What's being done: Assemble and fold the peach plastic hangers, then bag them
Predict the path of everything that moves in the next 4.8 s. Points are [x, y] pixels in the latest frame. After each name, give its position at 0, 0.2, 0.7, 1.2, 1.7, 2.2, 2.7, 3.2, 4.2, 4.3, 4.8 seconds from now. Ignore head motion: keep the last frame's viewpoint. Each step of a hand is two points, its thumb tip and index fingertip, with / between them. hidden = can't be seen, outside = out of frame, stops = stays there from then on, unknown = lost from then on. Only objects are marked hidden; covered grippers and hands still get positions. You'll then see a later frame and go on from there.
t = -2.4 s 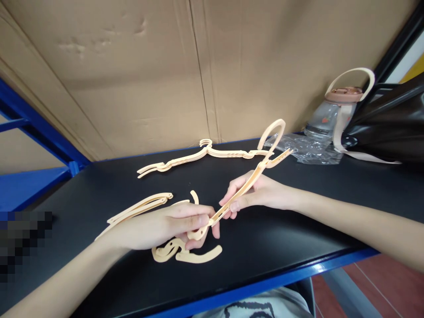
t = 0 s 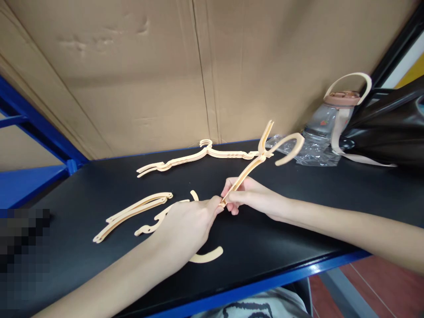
peach plastic hanger: [259, 160] [267, 164] [272, 168] [271, 158] [266, 158] [215, 140] [213, 135] [213, 132] [209, 124] [208, 116] [170, 174]
peach notched hanger end piece: hidden hidden hidden hidden hidden hidden [177, 181] [174, 182] [111, 165] [81, 130] [23, 221]
peach notched hanger end piece: [194, 195] [194, 195] [194, 195] [194, 195] [194, 195] [203, 213] [235, 213] [233, 201] [272, 129] [266, 133] [237, 200]
left hand: [212, 209]/[214, 217] [202, 213]/[212, 215] [207, 209]/[212, 210] [215, 199]/[219, 205] [211, 189]/[206, 199] [189, 167]/[190, 168] [187, 165]/[189, 169] [188, 166]/[188, 170] [178, 172]/[182, 163] [208, 196]/[216, 194] [222, 190]/[224, 191]
right hand: [225, 200]/[226, 199] [226, 199]/[227, 199] [220, 199]/[226, 201] [222, 182]/[229, 197] [219, 203]/[218, 206] [214, 251]/[192, 228] [222, 222]/[231, 210] [247, 207]/[240, 211] [250, 141]/[259, 159] [248, 143]/[254, 165] [223, 203]/[226, 217]

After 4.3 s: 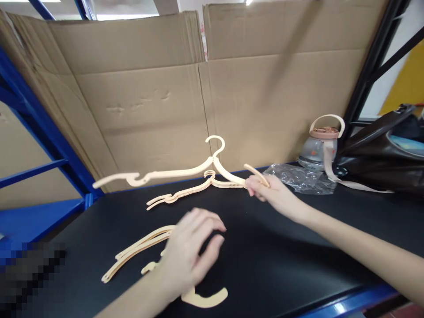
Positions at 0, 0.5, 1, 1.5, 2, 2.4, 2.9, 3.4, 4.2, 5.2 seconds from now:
peach plastic hanger: [213, 160] [184, 209] [172, 209] [169, 208] [166, 207] [167, 210] [171, 223] [175, 227] [170, 228] [176, 227]
peach notched hanger end piece: [127, 178] [89, 250] [85, 278] [113, 244] [122, 236] [122, 238] [93, 291] [107, 261] [90, 300] [82, 308]
peach notched hanger end piece: [258, 175] [237, 233] [257, 186] [245, 198] [235, 207] [231, 209] [233, 209] [236, 219] [236, 210] [234, 217]
left hand: [215, 229]/[222, 227] [226, 224]/[229, 224] [216, 211]/[218, 218] [212, 210]/[213, 220] [207, 208]/[205, 215] [209, 210]/[201, 218] [213, 215]/[206, 221] [219, 218]/[208, 226] [217, 217]/[215, 239] [221, 224]/[216, 242]
right hand: [246, 181]/[254, 198] [228, 236]/[231, 250] [244, 181]/[243, 194] [240, 198]/[237, 202] [238, 210]/[234, 214] [239, 214]/[232, 214] [234, 217]/[237, 215] [233, 222]/[244, 225] [231, 219]/[242, 216] [233, 222]/[241, 225]

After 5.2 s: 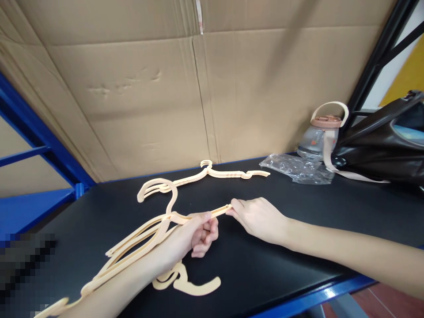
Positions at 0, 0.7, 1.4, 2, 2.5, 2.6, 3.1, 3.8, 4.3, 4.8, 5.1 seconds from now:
peach plastic hanger: [169, 217] [164, 216] [169, 214] [170, 209] [168, 214] [170, 213] [159, 218] [160, 213] [160, 215] [163, 218] [165, 217]
peach notched hanger end piece: [61, 306] [81, 273] [71, 276] [84, 237] [67, 296] [76, 286] [74, 279] [83, 262] [86, 256] [84, 272] [99, 239]
peach notched hanger end piece: [230, 207] [232, 197] [231, 208] [232, 219] [230, 204] [230, 205] [234, 200] [229, 198] [228, 199] [228, 202] [229, 208]
left hand: [216, 214]/[211, 231] [210, 207]/[205, 225] [212, 214]/[205, 229] [214, 221]/[200, 233] [214, 212]/[209, 225] [215, 212]/[209, 226] [214, 208]/[208, 227] [208, 207]/[206, 221] [206, 208]/[206, 220] [208, 210]/[210, 224] [210, 213]/[208, 226]
right hand: [228, 212]/[237, 214] [227, 206]/[237, 204] [227, 213]/[238, 214] [229, 225]/[239, 221] [228, 208]/[234, 209] [227, 209]/[233, 210] [231, 203]/[236, 207] [222, 204]/[232, 202] [225, 202]/[233, 203] [225, 205]/[236, 208] [226, 211]/[236, 212]

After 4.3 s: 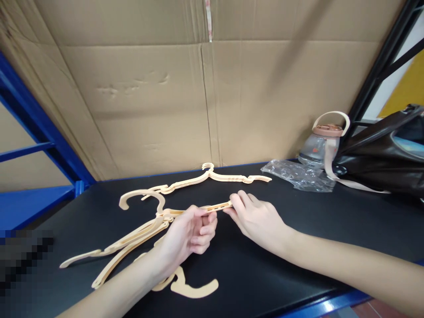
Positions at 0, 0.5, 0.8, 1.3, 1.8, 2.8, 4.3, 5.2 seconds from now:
peach plastic hanger: [163, 216] [166, 219] [168, 219] [168, 215] [193, 160] [214, 158] [210, 172] [209, 175]
peach notched hanger end piece: [89, 254] [86, 272] [101, 239] [94, 248] [102, 179] hidden hidden hidden
peach notched hanger end piece: [231, 203] [231, 205] [231, 212] [240, 215] [249, 192] [260, 173] [255, 177] [254, 179]
left hand: [209, 211]/[209, 223] [211, 214]/[213, 228] [212, 216]/[211, 229] [213, 216]/[208, 231] [204, 193]/[204, 205] [171, 180]/[169, 183] [177, 193]/[175, 188] [176, 191]/[173, 193]
right hand: [228, 206]/[235, 208] [228, 208]/[239, 212] [228, 215]/[238, 217] [231, 222]/[226, 212] [237, 193]/[241, 200] [250, 173]/[253, 178] [247, 181]/[247, 176] [246, 184]/[247, 180]

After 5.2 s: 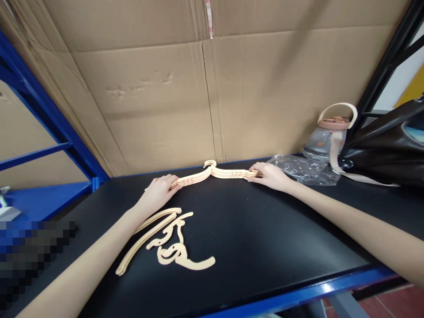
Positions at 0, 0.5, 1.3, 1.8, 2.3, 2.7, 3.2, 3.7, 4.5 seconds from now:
peach notched hanger end piece: [188, 263] [188, 263] [188, 263] [188, 263] [188, 263] [188, 263] [221, 229] [234, 225] [233, 224]
peach notched hanger end piece: [168, 230] [168, 230] [168, 230] [168, 230] [168, 230] [168, 230] [192, 217] [211, 220] [212, 226]
peach hanger hook: [175, 247] [175, 247] [175, 247] [175, 247] [175, 247] [175, 247] [197, 238] [219, 242] [214, 243]
peach curved hanger arm: [153, 218] [153, 218] [153, 218] [153, 218] [153, 218] [153, 218] [188, 206] [210, 204] [214, 200]
peach curved hanger arm: [142, 238] [142, 238] [142, 238] [142, 238] [142, 238] [141, 239] [179, 220] [202, 216] [210, 210]
left hand: [182, 185]/[179, 187] [183, 187]/[177, 189] [184, 189]/[178, 185] [171, 193]/[165, 192] [166, 185]/[159, 179] [153, 225]/[151, 218] [190, 217]/[184, 214] [209, 211]/[206, 206] [203, 252]/[201, 252]
right hand: [249, 178]/[250, 174] [251, 178]/[253, 175] [253, 180]/[257, 174] [262, 174]/[270, 177] [261, 172]/[261, 164] [230, 287]/[207, 255] [232, 234]/[244, 229] [240, 219]/[240, 223] [242, 212]/[239, 220]

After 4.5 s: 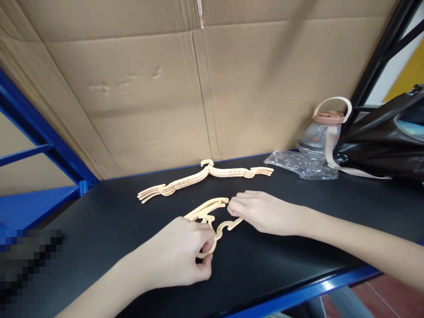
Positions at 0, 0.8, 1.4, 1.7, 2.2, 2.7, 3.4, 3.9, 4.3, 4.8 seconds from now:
peach notched hanger end piece: [231, 225] [224, 228] [237, 232] stops
peach hanger hook: [212, 246] [228, 221] [241, 180] [237, 183] [242, 177] [242, 174] [238, 187] [242, 180] [236, 182] [227, 196]
peach curved hanger arm: [207, 211] [207, 211] [207, 214] [210, 218] [185, 200] [195, 194] [198, 194] [195, 192] [202, 196] [209, 214]
left hand: [201, 256]/[198, 257] [215, 214]/[211, 227] [209, 212]/[205, 215] [213, 218]/[208, 220] [203, 199]/[204, 204] [205, 195]/[207, 190] [201, 188]/[205, 191] [200, 189]/[206, 187] [193, 183]/[201, 178] [218, 218]/[223, 211]
right hand: [240, 211]/[237, 220] [229, 233]/[235, 235] [237, 181]/[249, 192] [235, 186]/[248, 197] [241, 174]/[241, 187] [237, 181]/[236, 180] [236, 193]/[225, 191] [239, 187]/[230, 189] [235, 191]/[230, 198] [230, 206]/[222, 212]

